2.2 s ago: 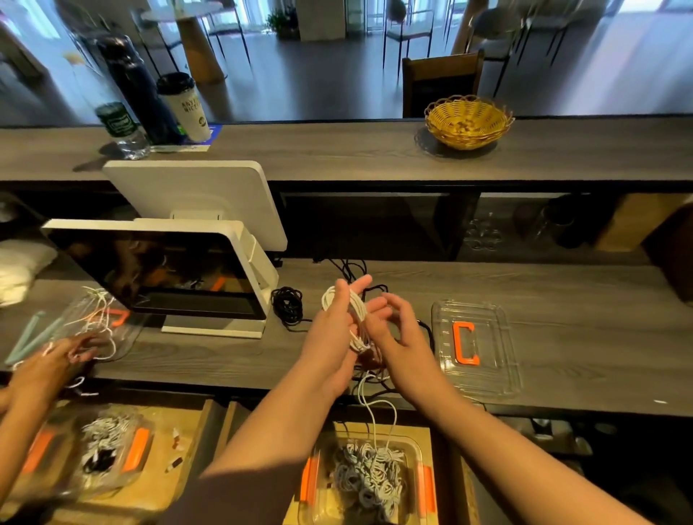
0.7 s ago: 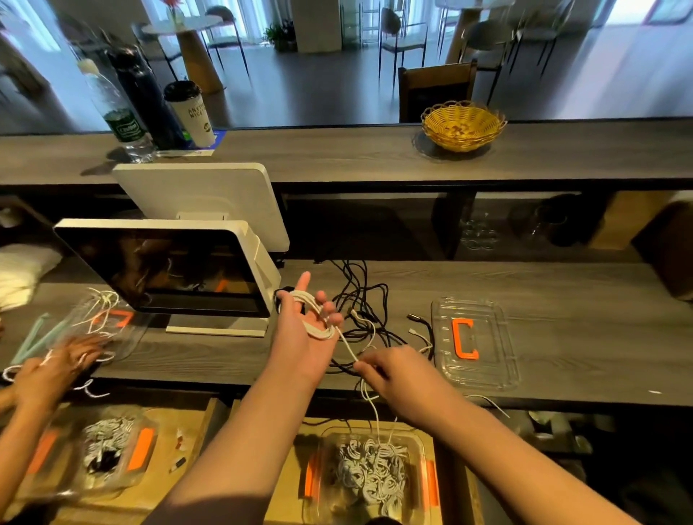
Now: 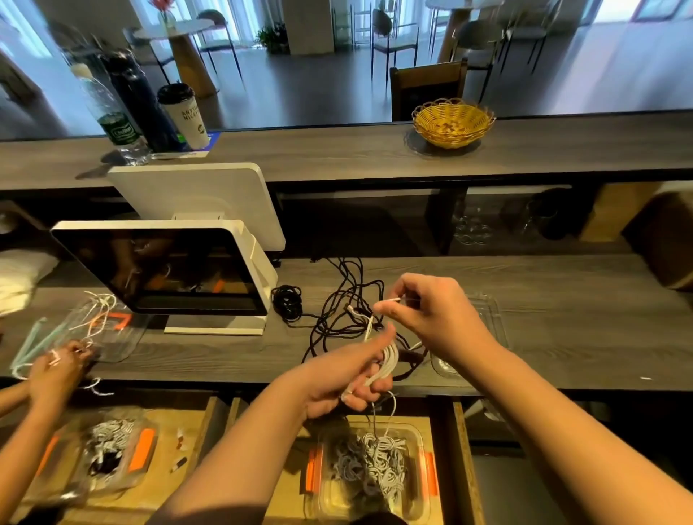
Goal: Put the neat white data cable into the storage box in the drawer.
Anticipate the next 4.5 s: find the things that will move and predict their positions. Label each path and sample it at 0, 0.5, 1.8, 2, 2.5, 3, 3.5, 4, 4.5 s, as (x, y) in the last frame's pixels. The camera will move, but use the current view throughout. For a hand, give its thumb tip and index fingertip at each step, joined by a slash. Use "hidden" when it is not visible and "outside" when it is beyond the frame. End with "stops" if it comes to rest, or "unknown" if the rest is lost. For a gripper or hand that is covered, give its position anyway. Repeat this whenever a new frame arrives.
thin white data cable: (382, 358) (363, 328) (372, 335) (376, 317) (386, 310) (397, 334) (423, 352) (415, 322) (461, 361)
left hand: (399, 325)/(398, 366) (342, 288)/(373, 278) (372, 298)/(397, 304) (356, 283)/(393, 278) (374, 286)/(405, 289) (396, 291)/(398, 325) (418, 306)/(409, 351) (396, 283)/(397, 327) (455, 322)/(441, 369)
right hand: (374, 306)/(385, 305) (380, 300)/(377, 313) (381, 308)/(380, 307) (363, 320)/(359, 335) (373, 333)/(372, 346) (389, 351)/(393, 359) (438, 319)/(434, 332) (423, 365)/(423, 381) (459, 321)/(450, 320)

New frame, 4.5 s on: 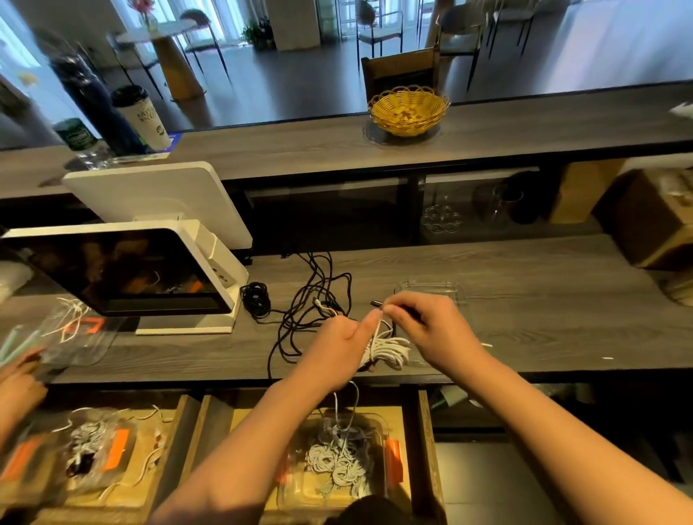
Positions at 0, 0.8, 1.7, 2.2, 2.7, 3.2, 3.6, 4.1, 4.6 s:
thin white data cable: (386, 347) (332, 351) (327, 316) (317, 329) (315, 350) (324, 339) (328, 337) (334, 325) (331, 326)
left hand: (380, 310)/(363, 357) (337, 310)/(322, 351) (321, 323)/(330, 321) (310, 337)/(316, 334) (322, 350)/(324, 350) (319, 340)/(326, 337) (327, 337)/(331, 336) (316, 319)/(333, 318) (315, 317)/(332, 319)
right hand: (385, 309)/(378, 308) (331, 341)/(327, 342) (341, 335)/(328, 340) (333, 347)/(312, 341) (317, 316)/(320, 324) (334, 316)/(317, 296) (336, 305)/(323, 293) (339, 308)/(328, 297) (338, 308)/(330, 299)

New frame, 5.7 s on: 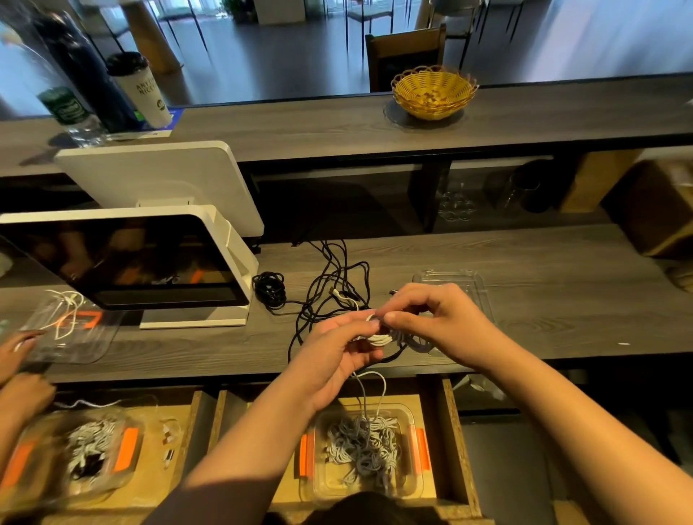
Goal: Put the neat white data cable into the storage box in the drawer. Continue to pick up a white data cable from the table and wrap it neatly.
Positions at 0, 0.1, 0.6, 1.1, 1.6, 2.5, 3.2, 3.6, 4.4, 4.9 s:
thin white data cable: (388, 336) (389, 335) (393, 331) (407, 339) (385, 358) (360, 436) hidden hidden hidden hidden
thicker white data cable: (361, 375) (361, 375) (361, 375) (361, 375) (361, 375) (361, 375) (363, 349) (367, 333) (406, 307) (397, 311)
left hand: (379, 326)/(386, 316) (380, 326)/(389, 315) (382, 315)/(403, 313) (392, 332)/(405, 321) (354, 341)/(359, 333) (353, 438)/(346, 440) (372, 400)/(361, 398) (373, 378)/(380, 381) (403, 332)/(406, 334) (334, 306)/(343, 306)
right hand: (387, 319)/(377, 315) (392, 317)/(382, 307) (397, 324)/(388, 324) (414, 336)/(402, 340) (389, 352)/(382, 358) (366, 446)/(369, 430) (378, 381)/(381, 369) (375, 370)/(375, 372) (387, 303)/(387, 322) (430, 287)/(420, 293)

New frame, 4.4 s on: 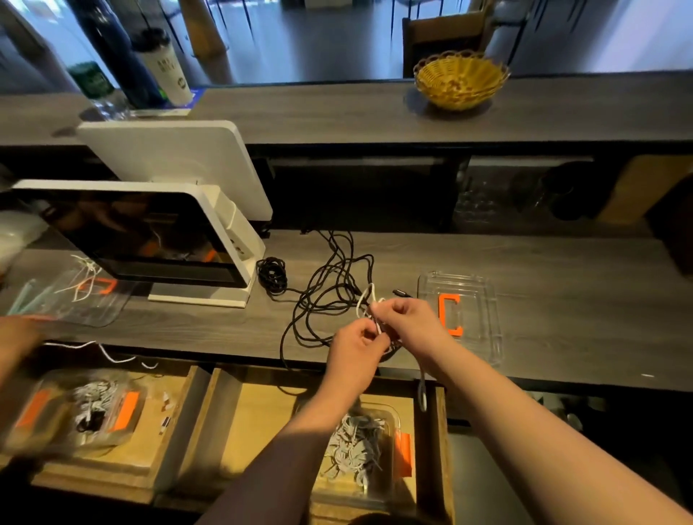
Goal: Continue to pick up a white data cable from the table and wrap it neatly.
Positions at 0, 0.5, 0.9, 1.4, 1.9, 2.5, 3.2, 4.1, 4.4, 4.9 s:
thicker white data cable: (372, 307) (367, 311) (357, 344) (381, 354) (433, 393) (418, 379) (423, 403) (419, 340) (411, 338) (400, 318)
left hand: (386, 333)/(389, 335) (318, 298)/(328, 299) (342, 282)/(356, 287) (370, 328)/(374, 352) (373, 309)/(376, 285) (351, 315)/(345, 321) (390, 306)/(394, 332) (365, 261)/(404, 259) (352, 264)/(387, 251) (362, 259)/(403, 265)
right hand: (371, 300)/(369, 321) (420, 289)/(409, 294) (401, 296)/(416, 280) (371, 286)/(362, 299) (380, 310)/(366, 330) (417, 328)/(402, 340) (393, 322)/(386, 340) (372, 341)/(375, 353) (375, 335)/(374, 350) (397, 315)/(394, 340)

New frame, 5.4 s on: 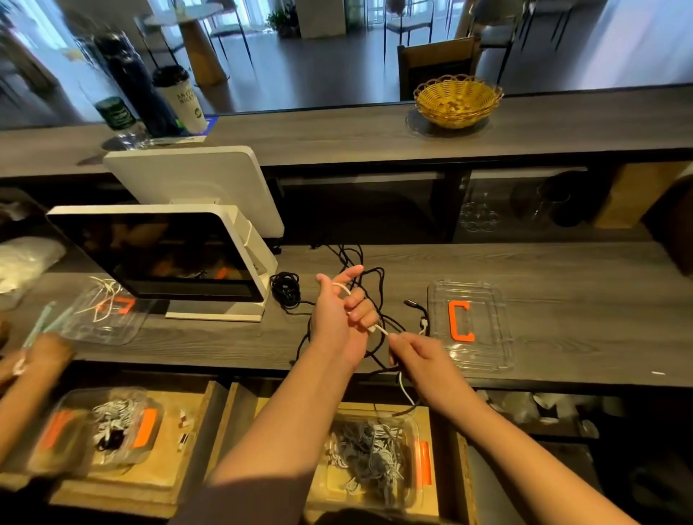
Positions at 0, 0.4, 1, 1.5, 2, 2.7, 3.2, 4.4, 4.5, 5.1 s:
thicker white data cable: (375, 327) (336, 349) (365, 336) (367, 324) (356, 317) (368, 311) (384, 328) (359, 295) (357, 294) (370, 314)
left hand: (318, 273)/(361, 270) (321, 261)/(355, 274) (378, 298)/(405, 336) (365, 301)/(391, 314) (343, 274)/(376, 271) (385, 285)/(403, 300) (390, 294)/(391, 325) (345, 255)/(376, 247) (339, 253)/(371, 245) (378, 279)/(407, 295)
right hand: (389, 334)/(388, 363) (338, 359)/(343, 385) (366, 324)/(385, 321) (400, 306)/(398, 321) (377, 316)/(364, 333) (362, 338)/(360, 347) (389, 299)/(415, 294) (376, 306)/(368, 318) (374, 314)/(370, 328) (370, 329)/(364, 329)

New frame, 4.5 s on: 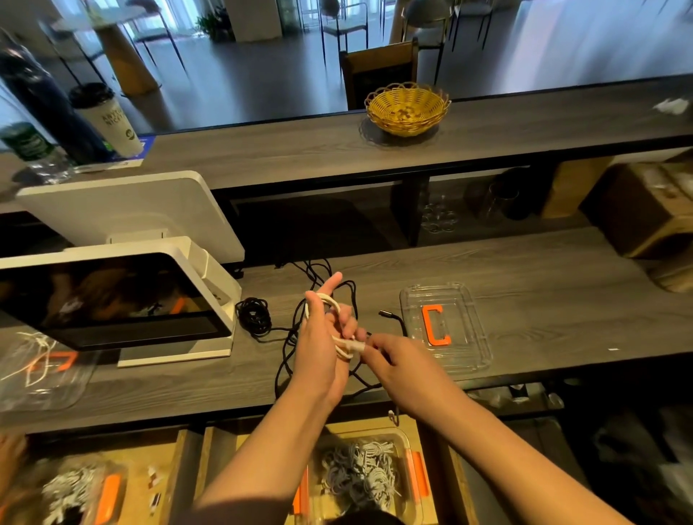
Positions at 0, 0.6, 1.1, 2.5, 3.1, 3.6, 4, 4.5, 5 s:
thicker white data cable: (339, 327) (356, 347) (378, 364) (376, 337) (390, 361) (375, 332) (383, 349) (408, 379) (382, 337)
left hand: (315, 287)/(347, 273) (359, 309)/(389, 319) (408, 343)/(407, 370) (373, 314)/(394, 311) (400, 327)/(383, 362) (344, 301)/(358, 337) (373, 314)/(373, 353) (407, 334)/(394, 388) (378, 336)/(387, 353)
right hand: (359, 345)/(356, 361) (358, 364)/(352, 365) (363, 328)/(378, 318) (370, 371)/(375, 376) (386, 392)/(393, 398) (387, 359)/(390, 379) (379, 371)/(396, 398) (399, 338)/(394, 348) (386, 362)/(380, 377)

